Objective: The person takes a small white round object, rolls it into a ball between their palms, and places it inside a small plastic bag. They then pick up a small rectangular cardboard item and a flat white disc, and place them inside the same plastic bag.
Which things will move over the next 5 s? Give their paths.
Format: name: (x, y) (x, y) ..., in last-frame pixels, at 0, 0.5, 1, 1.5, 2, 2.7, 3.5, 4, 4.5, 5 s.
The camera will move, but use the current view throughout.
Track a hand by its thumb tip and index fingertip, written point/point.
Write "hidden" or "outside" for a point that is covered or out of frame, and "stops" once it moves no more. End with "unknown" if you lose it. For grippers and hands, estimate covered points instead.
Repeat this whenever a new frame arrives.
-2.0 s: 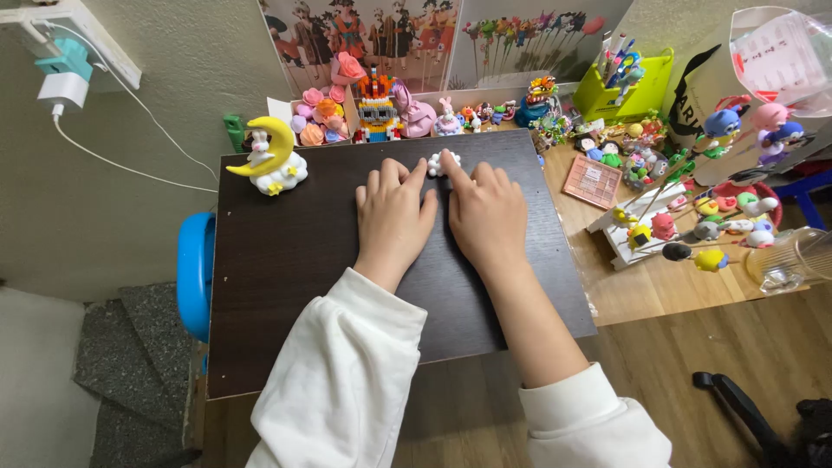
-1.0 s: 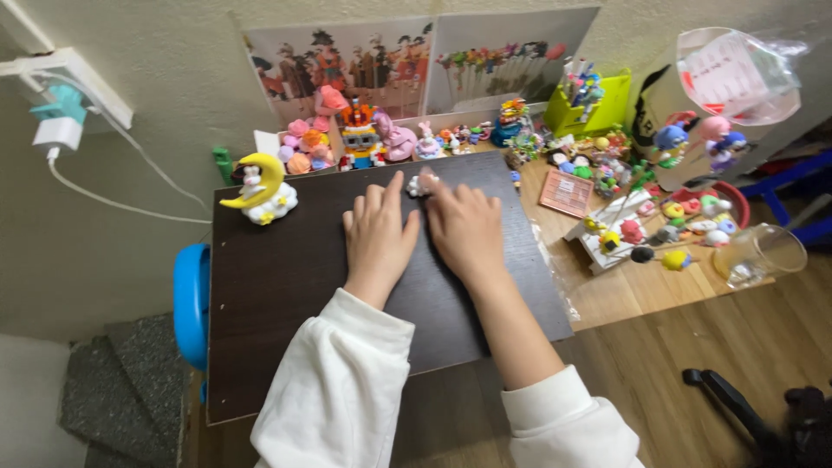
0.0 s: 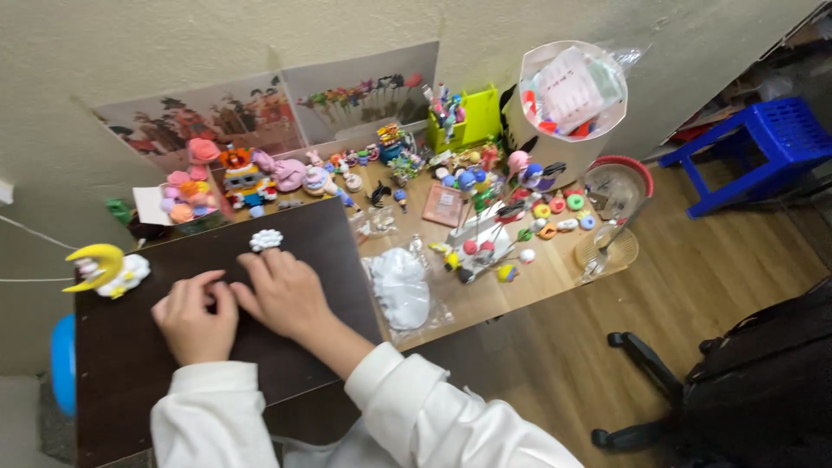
large clear zip bag of white clay: (404, 290) (404, 290) (404, 290) (402, 287) (405, 315) (347, 294) (365, 305) (355, 330) (279, 383) (154, 404)
left hand: (216, 286)/(221, 274) (192, 287)/(195, 276) (202, 342)/(196, 331) (252, 333)/(254, 323) (345, 327)/(350, 319) (325, 321)/(337, 270) (325, 336)/(302, 301) (320, 349)/(294, 315) (264, 400)/(225, 367) (147, 403)/(136, 379)
right hand: (235, 286)/(244, 256) (431, 318)/(439, 297) (424, 294)/(434, 295) (423, 300)/(430, 299) (428, 345)/(434, 343) (390, 360)/(369, 305) (514, 242)/(497, 262) (376, 284)/(354, 273) (276, 397)/(266, 382) (175, 396)/(168, 372)

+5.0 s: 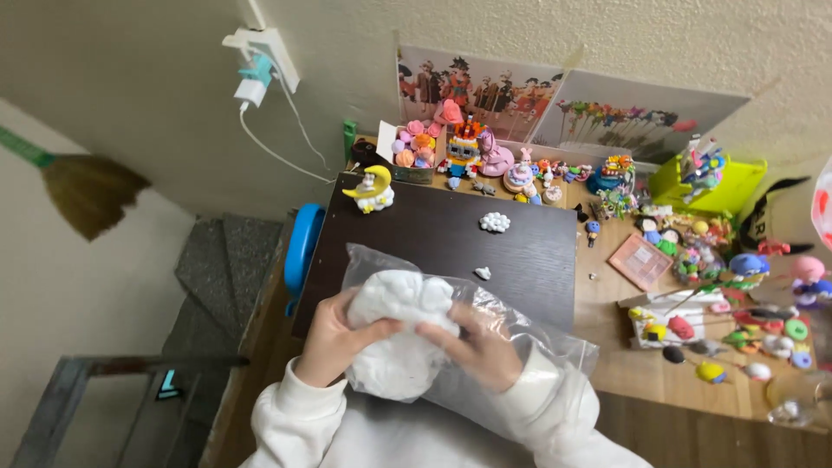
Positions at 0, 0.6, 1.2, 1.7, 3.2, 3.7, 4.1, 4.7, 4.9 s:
large clear zip bag of white clay: (439, 341) (368, 342) (382, 328) (313, 293) (331, 324) (335, 318) (401, 315) (415, 340) (406, 336)
left hand: (402, 327)/(394, 300) (326, 315)/(326, 301) (363, 310)/(356, 287) (265, 279)/(259, 257) (261, 314)/(263, 296) (271, 309)/(268, 287) (353, 297)/(345, 267) (387, 322)/(380, 295) (377, 319)/(369, 295)
right hand: (423, 333)/(416, 308) (389, 335)/(395, 348) (383, 315)/(384, 305) (536, 314)/(512, 310) (487, 281)/(497, 286) (530, 294)/(528, 304) (458, 325)/(443, 301) (395, 337)/(416, 336) (390, 334)/(419, 347)

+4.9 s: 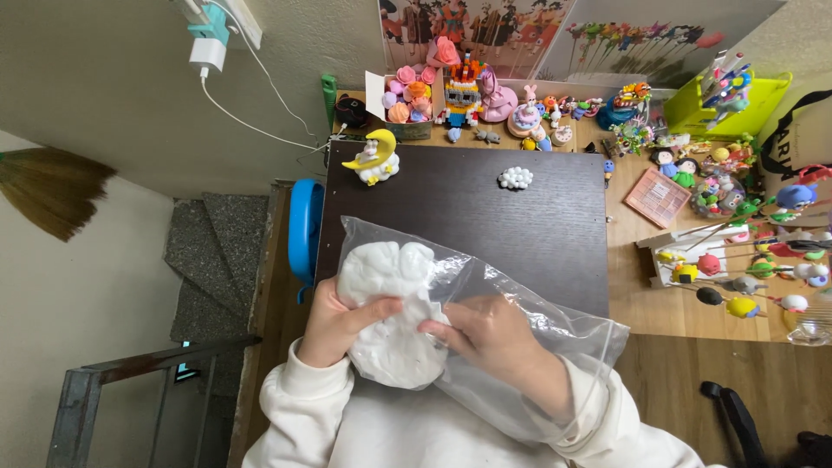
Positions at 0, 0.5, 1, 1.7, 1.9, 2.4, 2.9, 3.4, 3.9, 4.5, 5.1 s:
large clear zip bag of white clay: (442, 325) (323, 290) (335, 302) (378, 296) (406, 294) (455, 313) (329, 296) (331, 298) (339, 297) (334, 291) (557, 337)
small white clay lump: hidden (568, 264) (559, 288) hidden hidden hidden (554, 289) (510, 269) (496, 268) (491, 265) hidden
left hand: (407, 310)/(393, 284) (272, 298)/(265, 276) (251, 310)/(252, 283) (286, 299)/(282, 274) (312, 291)/(307, 265) (400, 299)/(384, 263) (230, 308)/(227, 274) (233, 306)/(234, 278) (237, 308)/(237, 274) (234, 292)/(233, 270) (415, 303)/(416, 280)
right hand: (426, 327)/(459, 335) (564, 261)/(530, 265) (571, 239)/(553, 266) (538, 278)/(518, 276) (513, 296)/(494, 286) (462, 318)/(470, 328) (550, 276)/(554, 277) (510, 252)/(512, 219) (486, 247)/(489, 206) (491, 222)/(484, 208) (538, 271)/(465, 256)

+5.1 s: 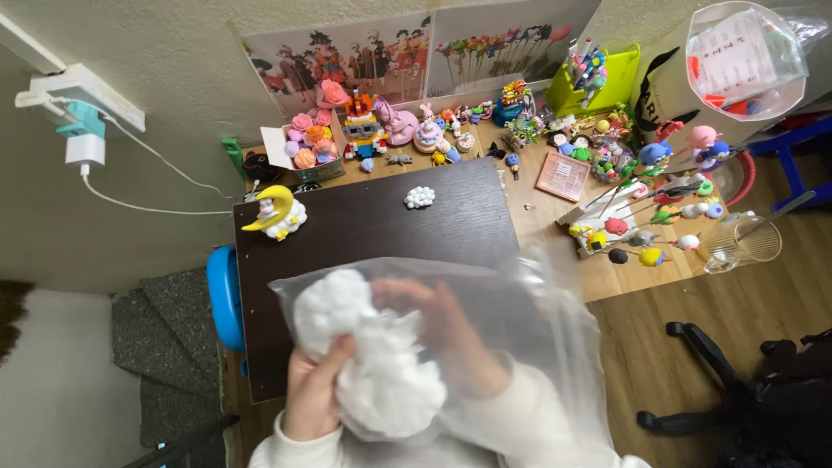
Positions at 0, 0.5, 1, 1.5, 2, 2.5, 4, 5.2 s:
large clear zip bag of white clay: (416, 358) (583, 314) (545, 292) (500, 261) (499, 244) stops
small clear plastic bag with white label: hidden hidden hidden hidden hidden hidden (781, 49) (709, 94)
teal and white packet of cotton swabs: (741, 57) (741, 57) (741, 57) (741, 57) (741, 57) (758, 51) (735, 6) (702, 62)
left hand: (350, 342)/(349, 319) (596, 320)/(574, 265) (613, 341)/(565, 291) (560, 309)/(551, 269) (555, 281)/(558, 248) unknown
right hand: (441, 283)/(375, 286) (632, 290)/(645, 263) (584, 271)/(573, 276) (539, 255)/(528, 256) (790, 221)/(776, 219) outside outside outside

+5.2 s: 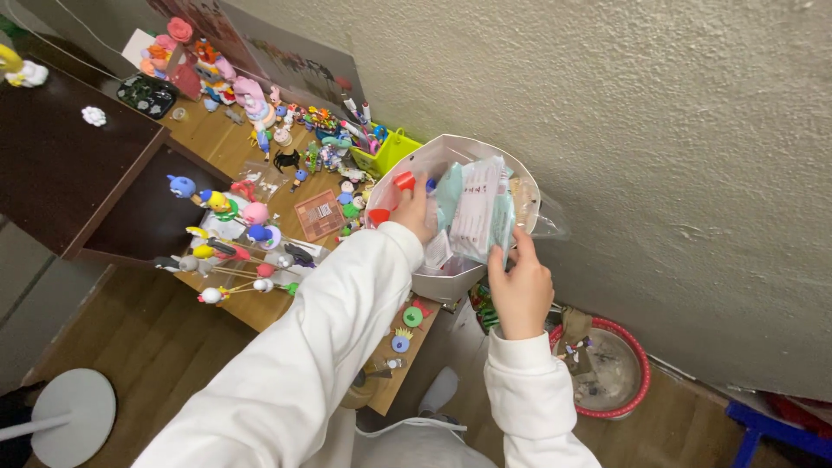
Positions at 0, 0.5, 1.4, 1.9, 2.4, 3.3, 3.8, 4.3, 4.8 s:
small clear plastic bag with white label: (435, 234) (431, 206) outside outside outside outside stops
teal and white packet of cotton swabs: (477, 208) (473, 208) (461, 215) stops
left hand: (431, 234)/(424, 177) (401, 211)/(384, 146) outside outside outside outside outside outside outside
right hand: (498, 252)/(513, 233) (483, 247)/(497, 230) outside outside outside outside outside outside outside

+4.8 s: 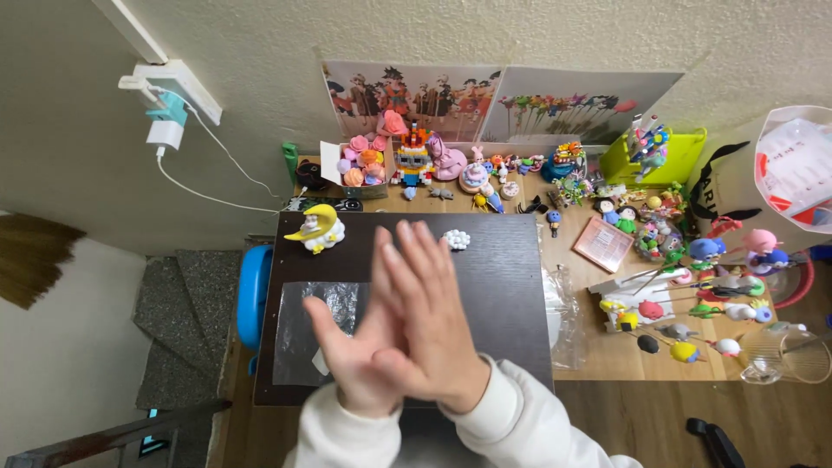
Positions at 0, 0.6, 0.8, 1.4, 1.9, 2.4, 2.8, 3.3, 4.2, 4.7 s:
left hand: (304, 303)/(392, 238) (248, 213)/(365, 155) (263, 246)/(363, 186) (284, 300)/(355, 237) (318, 242)/(386, 220) (314, 259)/(396, 228) (313, 252)/(388, 221) (314, 239)/(395, 203) (367, 192)/(417, 156) (393, 258)/(431, 185)
right hand: (379, 358)/(383, 251) (330, 325)/(368, 237) (346, 321)/(391, 224) (229, 377)/(268, 254) (278, 315)/(317, 209) (317, 293)/(361, 189) (311, 326)/(358, 210) (321, 363)/(361, 247) (346, 265)/(371, 179) (369, 312)/(404, 160)

